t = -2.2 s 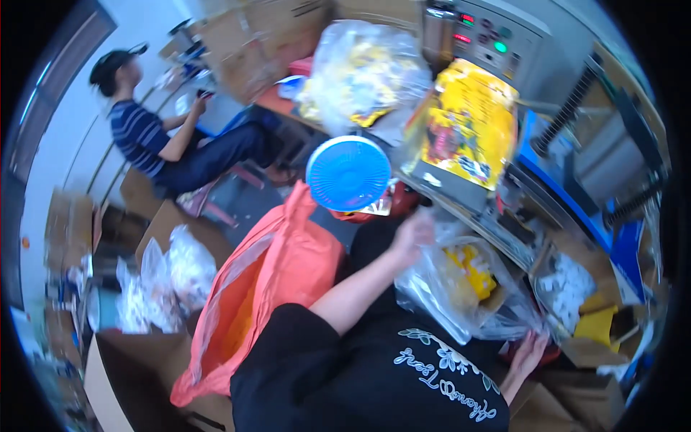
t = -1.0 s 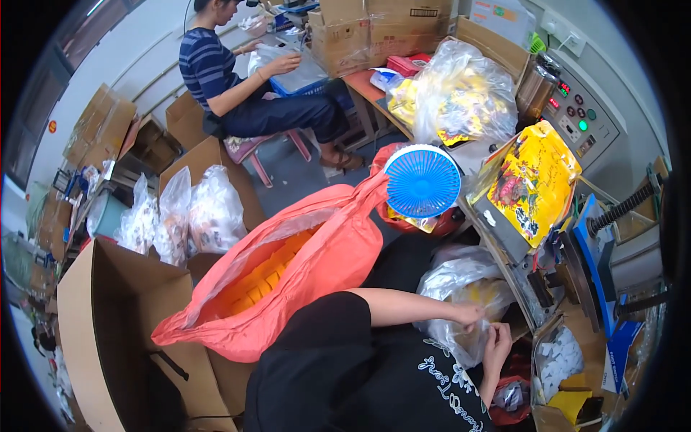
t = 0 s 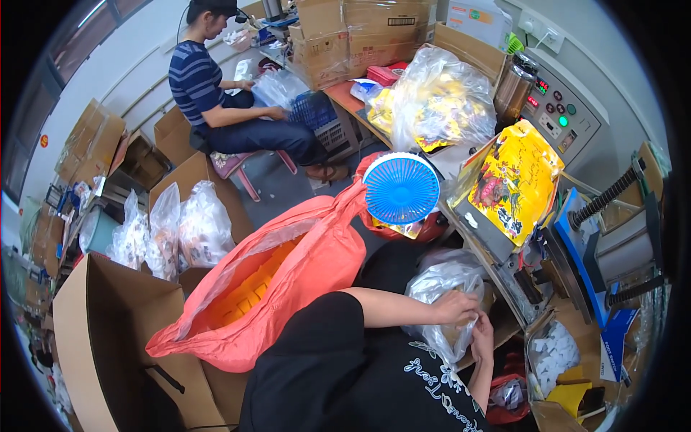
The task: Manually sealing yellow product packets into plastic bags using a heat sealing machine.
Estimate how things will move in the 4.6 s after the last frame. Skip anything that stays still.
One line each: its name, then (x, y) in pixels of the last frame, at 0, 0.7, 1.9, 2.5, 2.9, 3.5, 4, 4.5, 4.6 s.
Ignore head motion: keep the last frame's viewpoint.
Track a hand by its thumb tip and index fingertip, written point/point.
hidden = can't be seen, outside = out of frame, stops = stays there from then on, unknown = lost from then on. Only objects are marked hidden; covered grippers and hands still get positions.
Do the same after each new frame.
clear plastic bag filled with yellow pouches: (446, 300) (446, 302) (443, 303) (445, 299) (444, 305) (426, 310) (415, 290) (445, 289) (463, 289)
left hand: (471, 317)/(472, 310) (484, 313)/(487, 314) (462, 332)/(468, 331) (473, 313)/(470, 305) (463, 329)/(457, 325) (468, 303)/(465, 299) (501, 306)/(499, 295) (469, 273)/(469, 265) (461, 265)/(462, 258)
right hand: (470, 321)/(473, 308) (492, 324)/(492, 321) (481, 319)/(477, 318) (477, 319)/(476, 313) (489, 321)/(487, 322) (453, 335)/(447, 343) (428, 364)/(420, 367) (448, 364)/(439, 351) (470, 382)/(463, 361)

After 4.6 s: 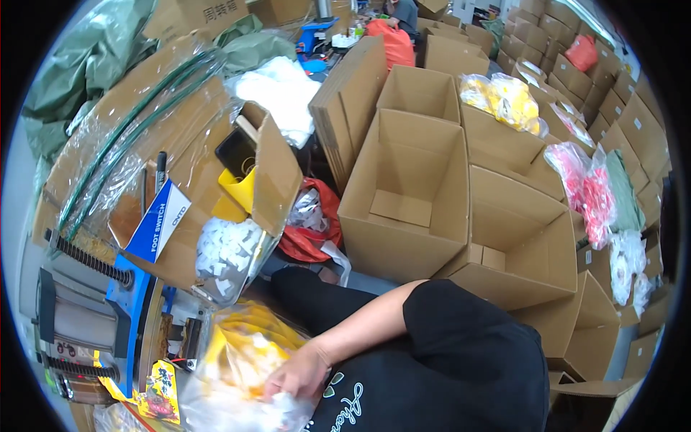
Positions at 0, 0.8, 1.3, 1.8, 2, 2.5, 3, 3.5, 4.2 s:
clear plastic bag filled with yellow pouches: (246, 369) (475, 86) (509, 157) stops
clear plastic liner bag: hidden (259, 358) (259, 358) (237, 353) (241, 346) (235, 326) (256, 333) (277, 343) (281, 344)
left hand: (232, 380)/(227, 376) (253, 412)/(249, 410) (264, 415)/(262, 416) (231, 410)/(229, 406) (246, 372)/(239, 364) (279, 378)/(263, 376) (296, 375)/(291, 372) (289, 390)/(291, 389) (287, 410)/(278, 408)
right hand: (283, 407)/(273, 424) (535, 72)/(535, 68) (372, 165)/(365, 161) (289, 392)/(267, 386) (269, 391)/(257, 382) (254, 270)/(246, 273) (310, 350)/(289, 347) (309, 317)/(302, 313) (328, 327)/(317, 318)

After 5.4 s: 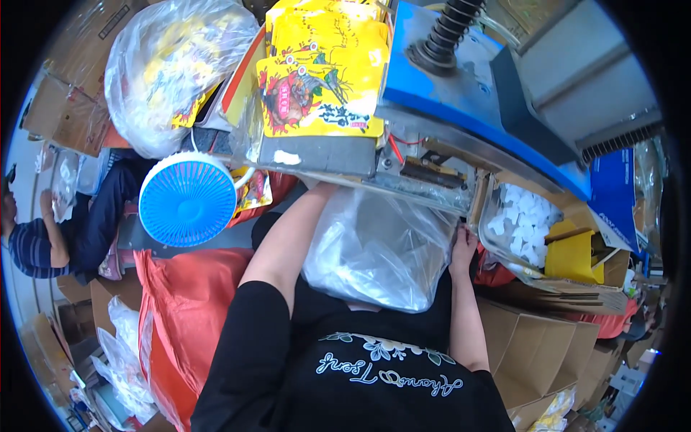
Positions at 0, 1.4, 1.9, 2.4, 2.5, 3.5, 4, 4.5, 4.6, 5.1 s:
clear plastic liner bag: (378, 248) (402, 261) (379, 255) (381, 261) (379, 255) (390, 262) (376, 253) stops
right hand: (463, 225)/(462, 222) (478, 244)/(478, 235) (463, 223)/(467, 221) (456, 234)/(463, 232) (452, 234)/(457, 231) (380, 240)/(379, 238) (374, 243)/(374, 236) (386, 277)/(383, 265) stops

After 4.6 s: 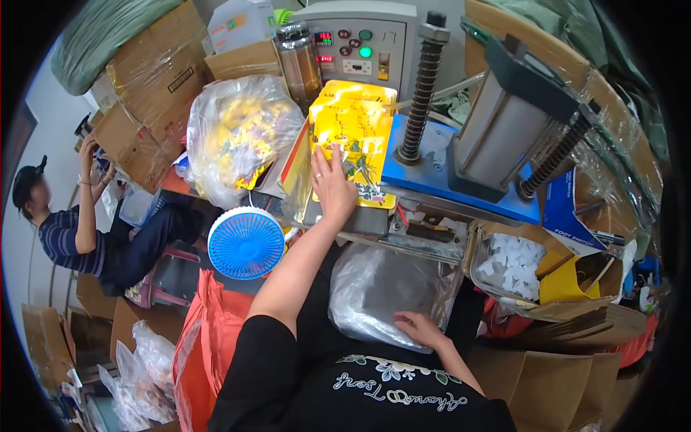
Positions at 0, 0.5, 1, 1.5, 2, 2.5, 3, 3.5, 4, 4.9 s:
clear plastic liner bag: (389, 294) (389, 295) (398, 315) stops
yellow printed pouch: (354, 178) (354, 178) (353, 198) (366, 215) (418, 295) (430, 273) (429, 267) stops
yellow printed pouch: hidden hidden hidden hidden (350, 193) (350, 193) (353, 207) (404, 282) (427, 267) (405, 300)
yellow printed pouch: hidden hidden hidden hidden hidden hidden hidden (354, 181) (354, 181) (352, 205)
white plastic spout: hidden hidden hidden (492, 263) (427, 280) hidden hidden hidden hidden hidden
white plastic spout: hidden hidden hidden hidden hidden hidden (498, 255) (432, 276) (433, 257) (434, 227)
left hand: (340, 181)/(333, 145) (352, 158)/(366, 138) (357, 196)/(350, 164) (362, 227)/(362, 218) (402, 291)/(398, 290) (426, 239)/(427, 244) (364, 235)/(359, 210) (396, 285)/(395, 281) (422, 245)/(424, 250) (356, 233)/(355, 213)
right hand: (398, 325)/(397, 316) (401, 327)/(399, 317) (474, 281)/(473, 272) (492, 270)/(490, 260) (430, 284)/(427, 273) (496, 252)/(500, 244) (496, 260)/(497, 251) (438, 279)/(435, 269) (505, 262)/(511, 255) (489, 259)/(491, 246)

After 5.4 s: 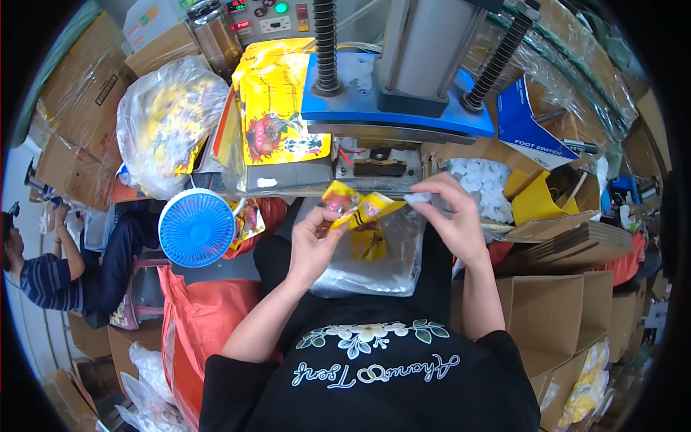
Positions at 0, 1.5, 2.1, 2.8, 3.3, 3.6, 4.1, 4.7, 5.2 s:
yellow printed pouch: (358, 207) (384, 196) (384, 196) (384, 196) hidden hidden hidden hidden hidden
yellow printed pouch: (286, 137) (306, 177) (375, 223) (380, 188) (380, 188) hidden hidden hidden hidden
yellow printed pouch: hidden (288, 135) (288, 135) (287, 137) (342, 210) (376, 216) (376, 200) (376, 211) hidden
yellow printed pouch: hidden hidden hidden hidden (285, 136) (285, 136) (285, 136) (333, 201) (362, 225)
white plastic spout: hidden (463, 195) (393, 199) (387, 184) (382, 172) hidden hidden hidden hidden
white plastic spout: hidden hidden hidden (460, 183) (397, 206) (390, 188) hidden hidden hidden
white plastic spout: hidden hidden hidden hidden hidden hidden (448, 184) (410, 193) (407, 213)
left hand: (343, 223)/(342, 220) (307, 196)/(307, 189) (365, 227)/(364, 230) (314, 160)/(301, 133) (340, 225)/(338, 219) (364, 223)/(362, 228) (353, 173)/(351, 170) (330, 213)/(328, 213) (352, 218)/(356, 220)
right hand: (422, 206)/(419, 191) (460, 200)/(462, 193) (398, 208)/(397, 194) (458, 186)/(462, 175) (403, 209)/(404, 199) (404, 204)/(403, 189) (444, 185)/(446, 178) (417, 202)/(414, 187) (410, 214)/(405, 190)

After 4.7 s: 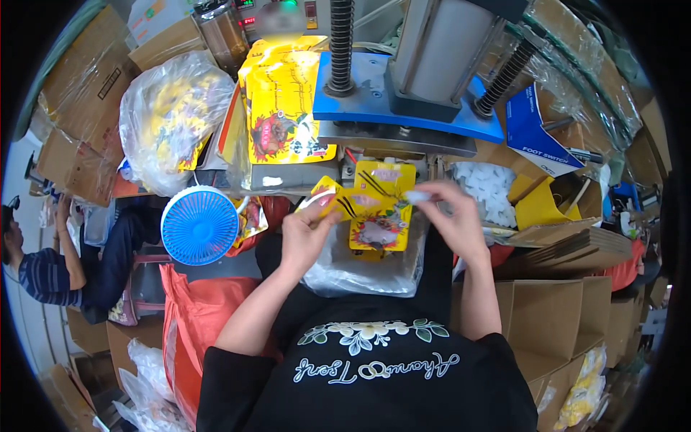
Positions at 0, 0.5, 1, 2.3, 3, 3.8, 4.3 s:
yellow printed pouch: (339, 202) (368, 227) (382, 235) (386, 202) hidden hidden hidden
yellow printed pouch: (289, 136) (289, 136) (289, 136) (342, 195) (387, 205) (389, 200) hidden
yellow printed pouch: hidden hidden hidden (291, 135) (291, 135) (321, 177) (385, 231)
white plastic spout: (417, 197) (413, 217) (400, 216) hidden hidden hidden hidden
white plastic spout: hidden hidden hidden (453, 200) (390, 156) hidden hidden
white plastic spout: hidden hidden hidden hidden hidden (465, 200) (405, 211)
left hand: (336, 214)/(333, 214) (357, 220)/(362, 222) (367, 237)/(365, 238) (332, 213)/(331, 209) (377, 184)/(380, 194) (311, 196)/(308, 192) (370, 235)/(368, 238)
right hand: (424, 206)/(421, 191) (417, 217)/(412, 193) (405, 221)/(399, 203) (451, 204)/(455, 194) (458, 197)/(465, 181) (461, 202)/(464, 194) (405, 217)/(405, 199)

